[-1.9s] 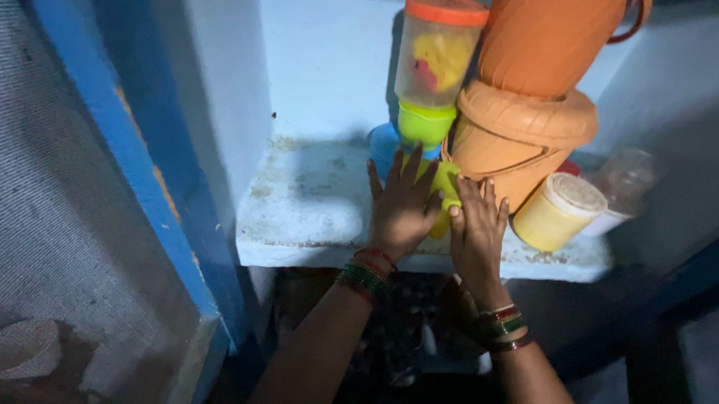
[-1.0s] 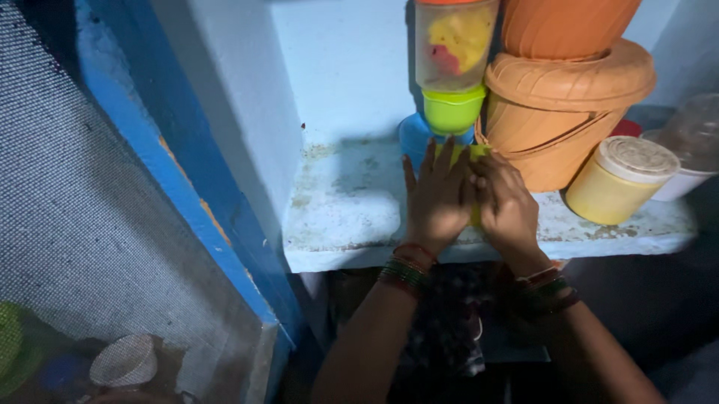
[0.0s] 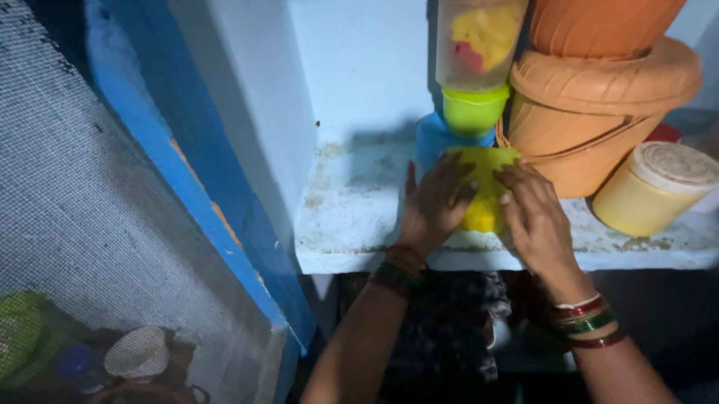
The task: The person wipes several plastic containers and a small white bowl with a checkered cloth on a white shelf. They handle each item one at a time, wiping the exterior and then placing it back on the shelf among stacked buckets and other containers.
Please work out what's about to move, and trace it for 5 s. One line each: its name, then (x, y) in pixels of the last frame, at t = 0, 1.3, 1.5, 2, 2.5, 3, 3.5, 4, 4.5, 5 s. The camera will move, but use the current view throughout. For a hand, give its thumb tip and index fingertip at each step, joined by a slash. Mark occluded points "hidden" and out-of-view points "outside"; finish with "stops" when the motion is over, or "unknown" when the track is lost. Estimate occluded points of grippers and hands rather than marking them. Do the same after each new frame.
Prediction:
square lime-green lidded container: (481, 189) (481, 190) (480, 190) (470, 190) (459, 189) (476, 190) (467, 181) (347, 171) (324, 171) (314, 173)
checkered cloth: (455, 323) (451, 324) (521, 309) (453, 223) (482, 236) (481, 262) (474, 260) (496, 242) (403, 242) (384, 219)
left hand: (475, 188)/(470, 162) (478, 221)/(440, 146) (477, 223)/(438, 149) (443, 209)/(433, 177) (470, 225)/(446, 154) (460, 201)/(452, 157) (469, 217)/(442, 153) (379, 195)/(305, 167) (357, 191)/(273, 187) (351, 197)/(270, 195)
right hand: (504, 195)/(499, 174) (485, 305)/(487, 291) (562, 292)/(560, 279) (453, 193)/(451, 154) (557, 162)/(548, 137) (497, 255)/(464, 218) (485, 225)/(481, 206) (449, 251)/(453, 198) (384, 198)/(388, 170) (354, 160)/(354, 143)

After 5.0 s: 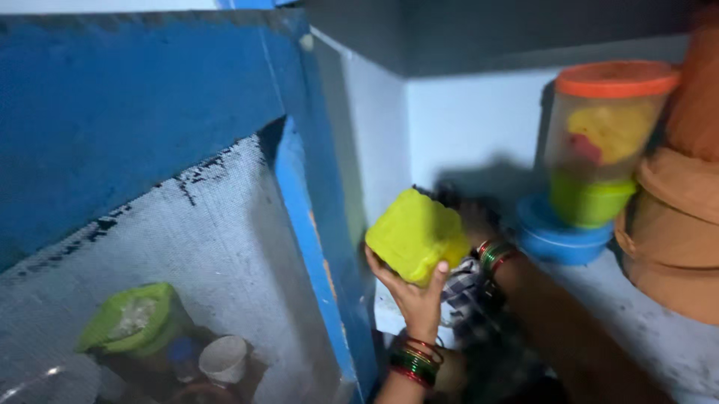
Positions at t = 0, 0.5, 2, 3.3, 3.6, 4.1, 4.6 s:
square lime-green lidded container: (416, 237) (423, 235) (597, 274) stops
checkered cloth: (472, 286) (501, 330) (515, 383) (447, 211) (424, 158) (384, 207) (419, 211)
left hand: (444, 262)/(367, 243) (455, 266)/(365, 239) (529, 293)/(500, 244) (408, 269)/(409, 248) (412, 271)/(415, 252) (412, 295)/(390, 279) (434, 369)/(425, 347)
right hand: (449, 217)/(451, 201) (437, 280)/(423, 268) (523, 392)/(510, 368) (418, 201)/(423, 193) (417, 89)/(423, 82) (384, 218)/(369, 196) (419, 187)/(418, 182)

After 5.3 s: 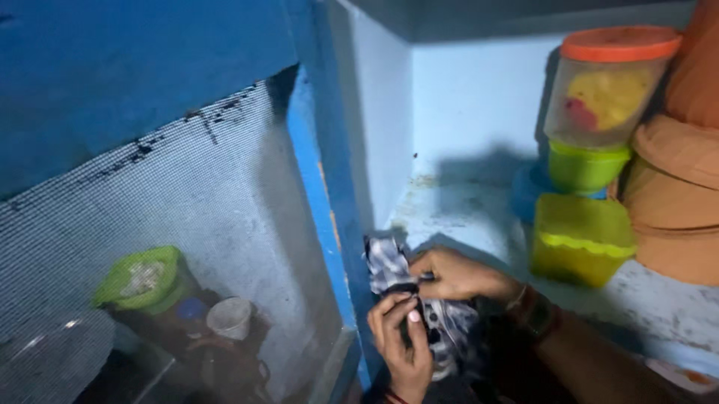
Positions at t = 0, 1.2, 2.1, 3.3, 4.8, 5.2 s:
checkered cloth: (421, 303) (441, 256) (664, 388) (659, 365) (536, 375) (544, 378)
left hand: (413, 314)/(412, 303) (428, 280)/(428, 271) (572, 247)/(538, 199) (579, 264)/(541, 198) (578, 262)/(530, 197) (578, 262)/(528, 201)
right hand: (423, 285)/(426, 277) (470, 260)/(454, 242) (708, 361)/(664, 341) (714, 352)/(693, 340) (583, 336)/(597, 352) (613, 270)/(628, 250)

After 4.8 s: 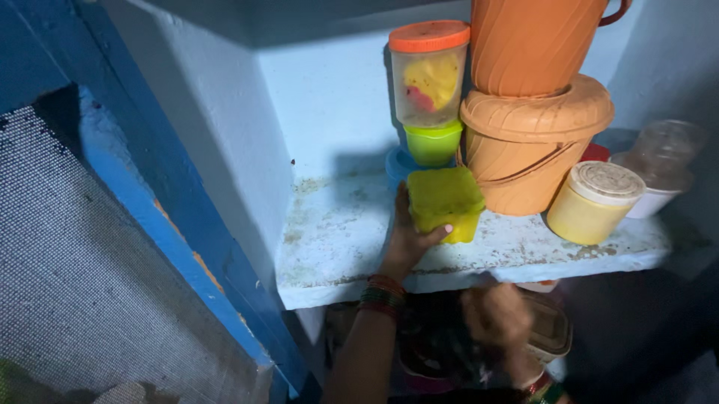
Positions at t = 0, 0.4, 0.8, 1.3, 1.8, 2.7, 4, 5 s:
square lime-green lidded container: (445, 203) (445, 202) (448, 206) (450, 205) (446, 207) (448, 206) (462, 216) (452, 222)
left hand: (449, 228)/(400, 181) (449, 229)/(400, 185) (450, 230)/(404, 185) (455, 237)/(408, 183) (451, 236)/(408, 181) (452, 239)/(401, 184) (440, 221)/(401, 189) (445, 231)/(419, 192)
right hand: (467, 291)/(479, 300) (473, 228)/(480, 208) (481, 226)/(485, 215) (484, 226)/(484, 211) (480, 230)/(483, 213) (480, 230)/(485, 212) (660, 247)/(645, 237) (453, 244)/(505, 196)

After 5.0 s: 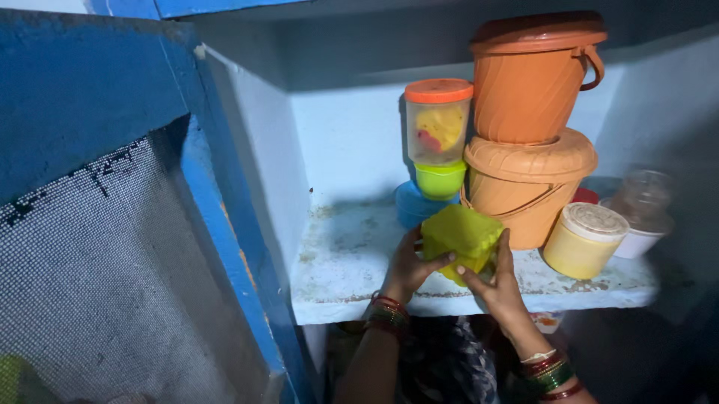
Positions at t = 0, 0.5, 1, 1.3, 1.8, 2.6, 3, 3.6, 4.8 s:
square lime-green lidded container: (462, 242) (452, 241) (432, 242) stops
checkered cloth: (455, 359) (455, 359) (455, 359) (455, 359) (455, 359) (455, 359) (449, 370) (460, 353) (391, 270)
clear jar with orange lid: (437, 122) (437, 122) (437, 122) (427, 127) (417, 130) (368, 220) (368, 250) (373, 246) (364, 243)
left hand: (452, 257)/(428, 222) (435, 250)/(419, 219) (409, 241)/(409, 225) (402, 244)/(401, 228) (404, 244)/(399, 228) (389, 249)/(332, 210) (389, 266)/(320, 226) (393, 276)/(332, 230) (385, 270)/(339, 218)
right hand: (460, 270)/(506, 228) (465, 269)/(505, 229) (442, 133)/(446, 97) (413, 136)/(426, 98) (414, 124)/(418, 108) (382, 227)/(383, 208) (471, 355)/(476, 351) (476, 334)/(486, 317) (343, 217)/(347, 186)

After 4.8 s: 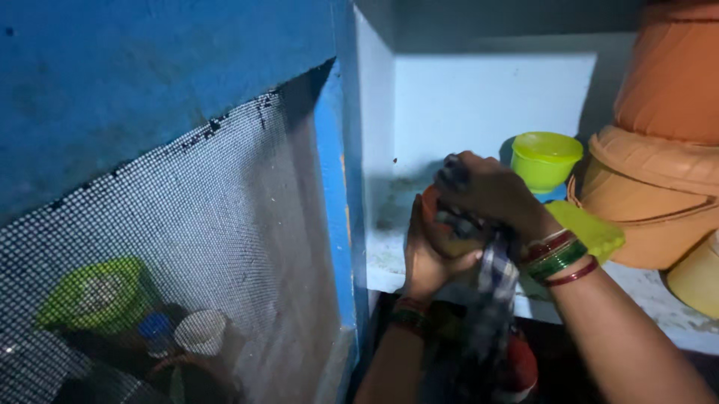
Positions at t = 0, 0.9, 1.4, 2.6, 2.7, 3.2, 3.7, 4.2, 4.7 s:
checkered cloth: (485, 258) (480, 239) (488, 236) (523, 240) (499, 205) (544, 270) (517, 252) (512, 317) hidden
left hand: (481, 258)/(435, 193) (479, 254)/(417, 197) (480, 251)/(431, 192) (476, 255)/(422, 197) (474, 248)/(423, 195) (476, 257)/(424, 197) (476, 257)/(425, 195) (481, 255)/(418, 196) (463, 244)/(425, 199)
right hand: (441, 193)/(451, 160) (449, 215)/(436, 191) (458, 183)/(448, 149) (532, 208)/(509, 189) (497, 166)/(486, 140) (543, 242)/(503, 210) (505, 231)/(477, 212) (500, 345)/(494, 322) (500, 367)/(510, 336)

